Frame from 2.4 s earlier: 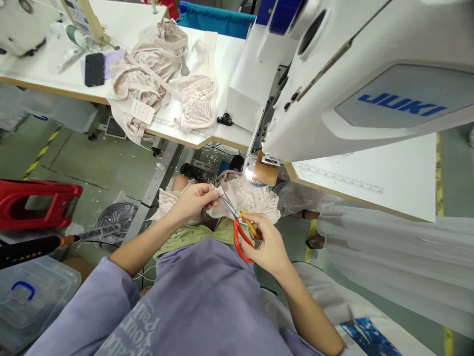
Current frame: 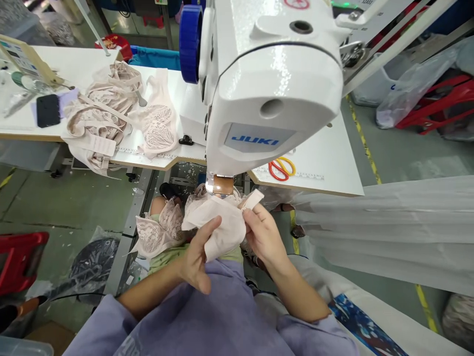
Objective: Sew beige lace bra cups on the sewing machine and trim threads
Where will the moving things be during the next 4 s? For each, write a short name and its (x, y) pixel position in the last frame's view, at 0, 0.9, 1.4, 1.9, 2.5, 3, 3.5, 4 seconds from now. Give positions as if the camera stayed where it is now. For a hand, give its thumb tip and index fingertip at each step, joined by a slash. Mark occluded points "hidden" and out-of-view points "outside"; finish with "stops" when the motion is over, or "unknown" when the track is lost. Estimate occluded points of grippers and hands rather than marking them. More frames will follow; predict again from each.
beige lace bra: (221, 220) (209, 196) (211, 194) (211, 194) (212, 195) (214, 198) (215, 196) (226, 216)
left hand: (223, 285)/(224, 215) (219, 212)/(218, 186) (219, 211)/(221, 183) (216, 210)/(220, 184) (219, 214)/(205, 180) (222, 215)/(213, 182) (223, 213)/(213, 181) (240, 253)/(237, 219)
right hand: (244, 206)/(233, 211) (231, 165)/(229, 171) (231, 164)/(228, 164) (229, 163)/(226, 163) (240, 164)/(238, 164) (239, 181)/(239, 181) (229, 190)/(235, 186) (240, 212)/(234, 213)

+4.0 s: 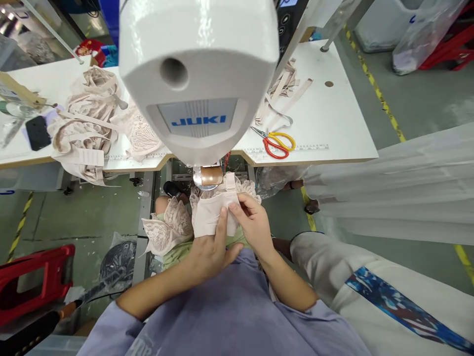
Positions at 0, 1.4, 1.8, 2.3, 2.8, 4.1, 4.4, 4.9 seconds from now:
scissors with red and yellow handles: (274, 141) (280, 162) (222, 247) (212, 239) stops
beige lace bra: (218, 209) (210, 213) (205, 213) (208, 210) (211, 208) (215, 205) stops
left hand: (239, 243)/(230, 210) (190, 218)/(198, 225) (189, 218)/(193, 226) (192, 222)/(198, 227) (194, 225)/(201, 224) (198, 224)/(204, 229) stops
right hand: (230, 203)/(226, 205) (277, 175)/(284, 164) (225, 263)/(223, 228) (217, 257)/(210, 222) (210, 247)/(209, 218) (205, 245)/(207, 216) (204, 246)/(207, 218) (207, 247)/(210, 221)

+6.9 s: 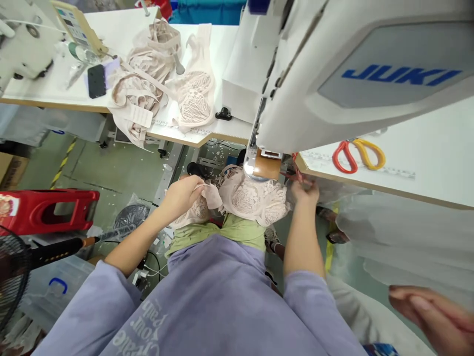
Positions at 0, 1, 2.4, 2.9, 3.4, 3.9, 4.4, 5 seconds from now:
black thread snips on a red cord: (294, 176) (259, 216) (237, 202) (274, 201) (329, 205) (295, 212) hidden hidden
beige lace bra: (241, 197) (245, 199) (248, 196) (239, 200) (245, 206) (247, 203) (253, 210) (259, 201)
left hand: (202, 187)/(202, 187) (217, 187)/(218, 184) (223, 198)/(224, 195) (220, 197)/(221, 197) (227, 210)/(228, 211) (221, 210)/(221, 207) (244, 206)/(240, 203) (247, 262)/(260, 195)
right hand: (307, 162)/(290, 162) (253, 216)/(251, 220) (228, 202)/(227, 199) (252, 205)/(259, 210) (323, 205)/(324, 206) (304, 215)/(311, 210) (250, 215)/(255, 221) (291, 180)/(281, 186)

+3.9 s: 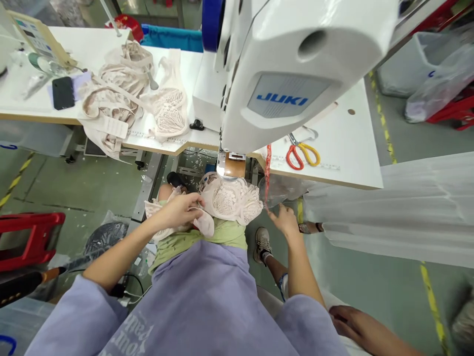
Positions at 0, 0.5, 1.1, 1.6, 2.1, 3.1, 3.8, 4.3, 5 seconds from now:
beige lace bra: (224, 203) (229, 209) (231, 197) (221, 177) (216, 177) (220, 175) (223, 176) (229, 176) (241, 195)
left hand: (201, 212)/(201, 210) (221, 205)/(218, 203) (225, 250)/(232, 193) (234, 200)/(231, 176) (226, 192)/(225, 166) (224, 190)/(223, 167) (225, 188)/(217, 156) (228, 194)/(224, 162) (244, 228)/(245, 195)
right hand: (274, 211)/(279, 206) (227, 213)/(232, 218) (253, 177)/(247, 183) unknown

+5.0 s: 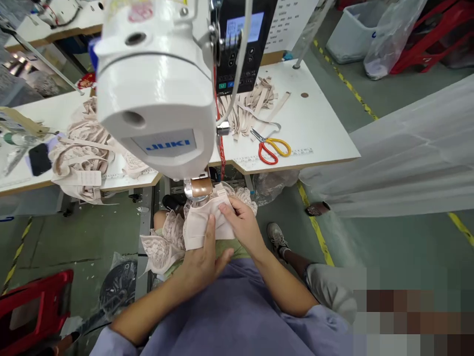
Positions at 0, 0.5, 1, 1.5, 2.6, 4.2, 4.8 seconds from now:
beige lace bra: (213, 217) (224, 221) (225, 221) (222, 217) (222, 219) (255, 203) (226, 205)
left hand: (229, 249)/(213, 218) (212, 244)/(215, 231) (219, 233)/(222, 221) (206, 239)/(209, 241) (207, 242)/(206, 248) (176, 222)/(180, 210) (210, 225)/(212, 223)
right hand: (220, 205)/(215, 208) (228, 214)/(225, 221) (221, 230)/(221, 235) (221, 234)/(219, 239) (236, 216)/(238, 224) (289, 238)/(277, 230) (232, 224)/(224, 214)

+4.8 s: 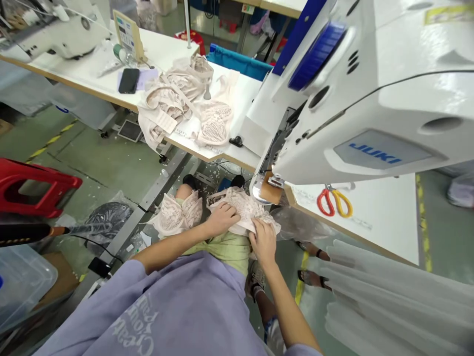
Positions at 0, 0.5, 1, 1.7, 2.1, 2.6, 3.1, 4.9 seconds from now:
beige lace bra: (176, 214) (176, 214) (180, 214) (206, 246) (287, 282) (276, 255) (274, 254) (288, 238)
beige bra strap: hidden hidden hidden hidden hidden hidden (338, 148) (292, 213)
left hand: (234, 219)/(235, 219) (206, 142)/(196, 140) (169, 207)/(164, 209) (203, 225)/(199, 230) (261, 229)/(252, 230) (268, 234)/(249, 238) (266, 230)/(255, 233) (292, 225)/(286, 233)
right hand: (252, 231)/(250, 219) (239, 229)/(242, 220) (217, 238)/(214, 239) (203, 249)/(216, 253) (284, 264)/(288, 265) (327, 148)/(326, 149) (337, 145)/(334, 151) (392, 257)/(365, 247)

